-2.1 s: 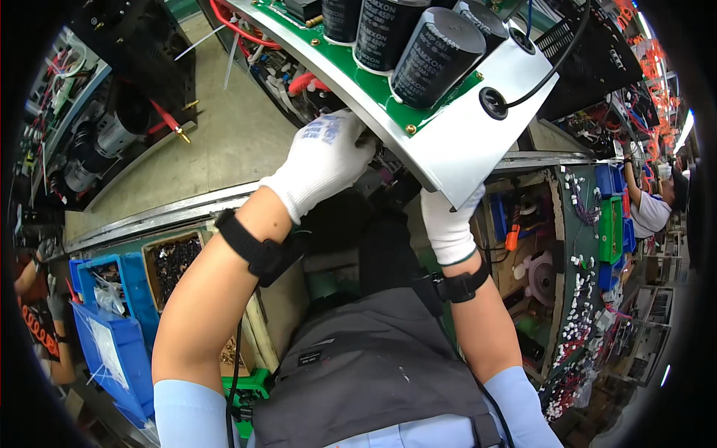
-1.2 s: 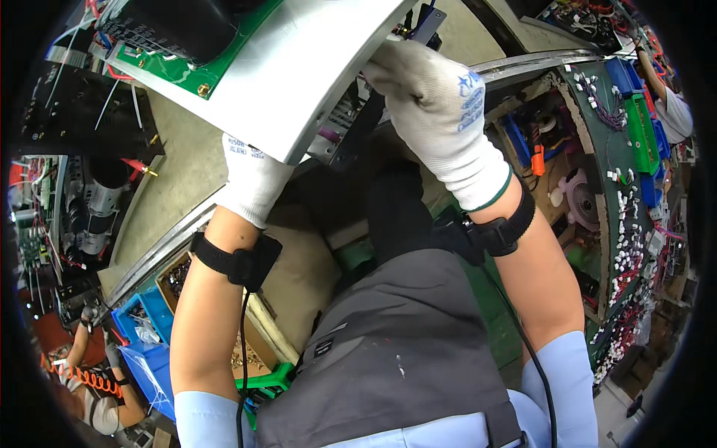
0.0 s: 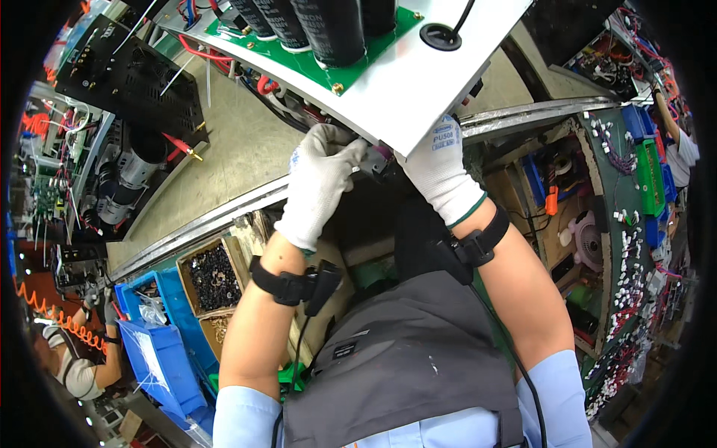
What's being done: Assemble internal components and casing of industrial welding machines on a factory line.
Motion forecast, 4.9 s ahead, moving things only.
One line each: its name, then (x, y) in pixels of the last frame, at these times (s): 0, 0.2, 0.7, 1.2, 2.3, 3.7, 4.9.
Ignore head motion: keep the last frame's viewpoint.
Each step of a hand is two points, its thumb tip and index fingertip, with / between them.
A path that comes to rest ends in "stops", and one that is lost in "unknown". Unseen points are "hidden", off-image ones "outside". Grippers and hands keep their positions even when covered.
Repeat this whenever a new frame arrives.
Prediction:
welding machine chassis with white plate and circuit boards: (358, 62) (358, 62) (358, 62) (358, 62) (358, 62) (331, 63) hidden
left hand: (357, 142)/(347, 143) (350, 136)/(352, 135) (373, 135)/(373, 142) (367, 125)/(361, 129) (350, 138)/(357, 140) (322, 247)/(320, 215) unknown
right hand: (390, 122)/(394, 119) (402, 123)/(406, 118) (422, 121)/(417, 106) (399, 140)/(394, 124) (365, 161)/(367, 136) (446, 149)/(448, 142) outside

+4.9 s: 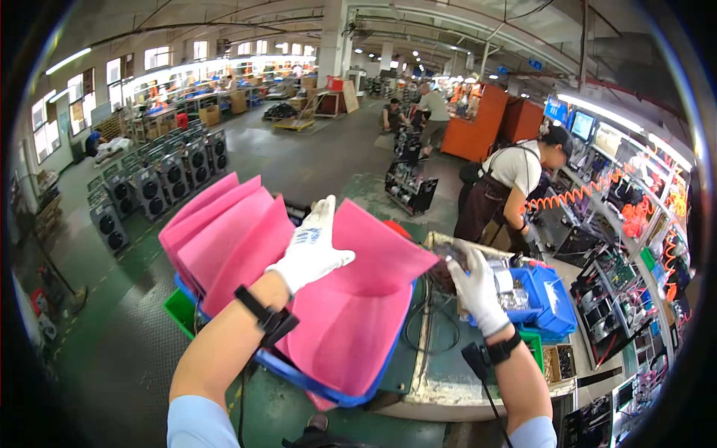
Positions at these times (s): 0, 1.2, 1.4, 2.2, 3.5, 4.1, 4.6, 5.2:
black and blue vented front panel: hidden (342, 213) (371, 187) (468, 336) (423, 254) (512, 360) (567, 433) (590, 432)
pink foam sheet: (358, 286) (356, 329) (357, 333) (340, 293) (330, 292) (309, 298) hidden hidden
left hand: (344, 256)/(324, 203) (309, 382)/(324, 362) (310, 381)/(325, 357) (316, 203)/(320, 184) (384, 377)/(378, 343) (339, 414)/(364, 401) (515, 410)/(517, 414) (584, 397)/(583, 416)
right hand: (453, 267)/(458, 249) (369, 223)/(386, 216) (419, 194)/(440, 191) (512, 361)/(505, 358) (413, 238)/(428, 247) (589, 377)/(583, 372) outside unknown

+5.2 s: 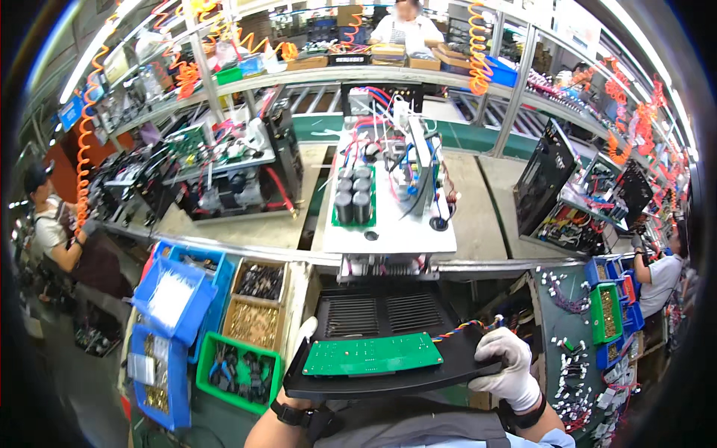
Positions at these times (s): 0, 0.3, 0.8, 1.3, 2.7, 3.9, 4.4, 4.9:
black and blue vented front panel: (381, 342) (390, 301) (396, 282) (418, 261) (418, 261) (418, 261) (399, 233) (376, 244)
left hand: (308, 328)/(345, 327) (321, 289)/(347, 300) (314, 288)/(324, 288) (306, 167)/(308, 174) (420, 165)/(412, 179) (403, 186)/(398, 186) (355, 221)/(357, 217) (339, 223)/(335, 216)
right hand: (459, 388)/(477, 357) (481, 311)/(478, 296) (513, 255)/(507, 253) (463, 160)/(452, 163) (439, 166)/(445, 183) (441, 162)/(436, 172) (406, 315)/(394, 313) (398, 292)/(379, 292)

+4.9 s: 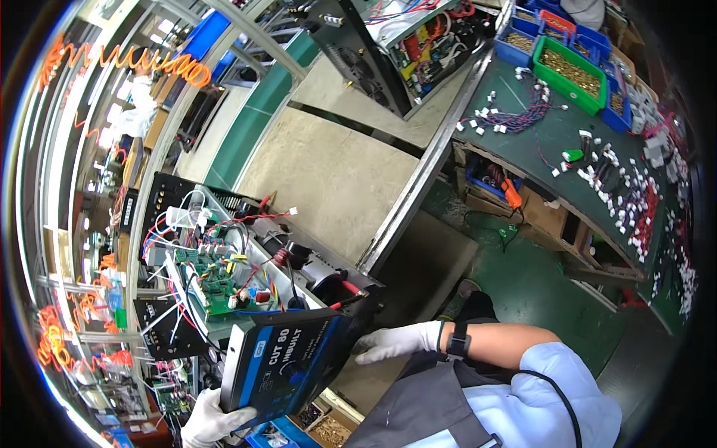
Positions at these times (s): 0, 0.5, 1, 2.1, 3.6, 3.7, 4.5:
black and blue vented front panel: (294, 361) (284, 367) (310, 329) hidden (280, 366) stops
pneumatic screwdriver with orange coiled hose: hidden hidden hidden (160, 79) (471, 356) (473, 360) (464, 381)
left hand: (251, 415)/(245, 407) (227, 427)/(194, 403) (340, 381)/(336, 365) (335, 395)/(330, 390) (450, 362)/(410, 342) (475, 357)/(431, 332) (418, 378)/(424, 365)
right hand: (355, 366)/(353, 353) (339, 367)/(339, 368) (389, 330)/(389, 323) (167, 62)/(170, 71) (488, 319)/(491, 319) (485, 332)/(488, 331) (473, 395)/(469, 386)

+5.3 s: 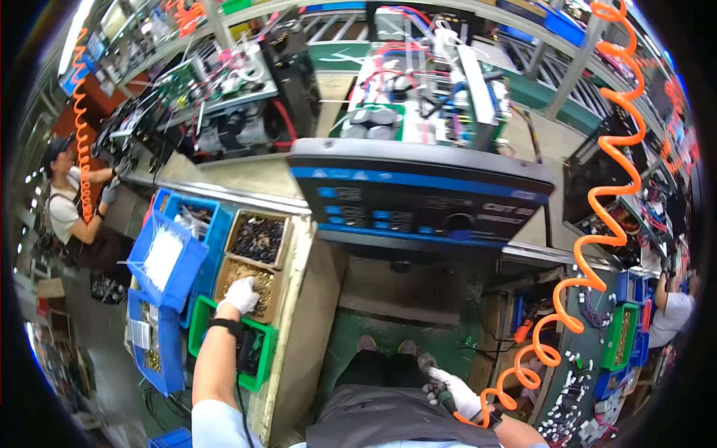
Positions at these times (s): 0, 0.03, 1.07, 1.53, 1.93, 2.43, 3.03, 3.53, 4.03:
pneumatic screwdriver with orange coiled hose: (437, 383) (437, 380) (403, 317) (395, 315) (403, 317) (423, 314) (429, 265) (430, 260) (433, 260)
brass screw: hidden hidden hidden (369, 282) (374, 281) (433, 282) (426, 225) (433, 217) (432, 218)
left hand: (254, 297)/(255, 291) (251, 295)/(252, 289) (363, 276)/(366, 269) (353, 274)/(358, 272) (359, 268)/(362, 264) (414, 283)/(420, 272) (413, 234)/(415, 215) (392, 226)/(410, 211) (386, 228)/(413, 215)
right hand: (434, 372)/(427, 381) (435, 370)/(429, 379) (405, 340)/(409, 314) (399, 339)/(403, 308) (414, 338)/(401, 322) (413, 336)/(425, 307) (422, 288)/(431, 268) (421, 283)/(439, 260) (423, 281)/(442, 260)

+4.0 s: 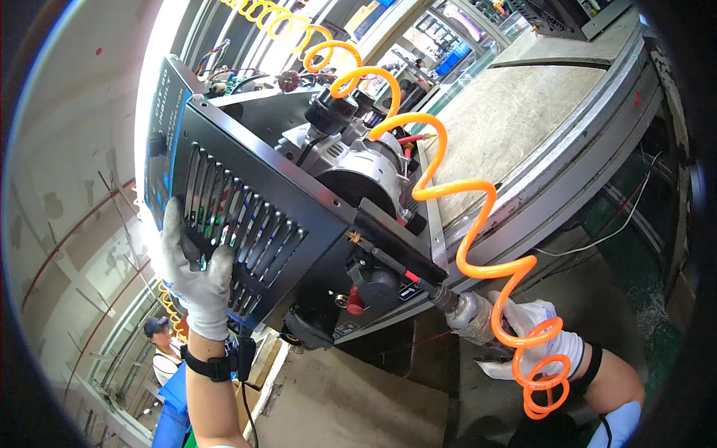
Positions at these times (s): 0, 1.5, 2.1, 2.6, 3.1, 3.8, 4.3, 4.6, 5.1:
pneumatic screwdriver with orange coiled hose: (473, 318) (521, 425) outside (486, 443) (420, 352) (419, 345) (418, 346) (453, 391) (357, 445)
brass screw: (354, 237) (402, 182) (402, 182) (402, 182) (402, 182) (402, 182) (402, 182) hidden hidden
brass screw: hidden hidden (426, 400) (409, 376) (313, 285) (323, 281) (317, 279) hidden hidden
left hand: (209, 249)/(173, 201) (450, 404)/(456, 394) (415, 399)/(428, 395) (391, 414)/(410, 386) (211, 421)/(215, 415) (236, 416)/(245, 412) (236, 415)/(244, 412) (224, 400)/(223, 399) (231, 389)/(241, 387)
right hand: (482, 367)/(487, 307) outside/(528, 415) outside/(507, 437) outside/(493, 430) (433, 388)/(432, 330) (426, 373)/(423, 320) (425, 380)/(427, 322) (448, 423)/(455, 387) outside/(354, 423)

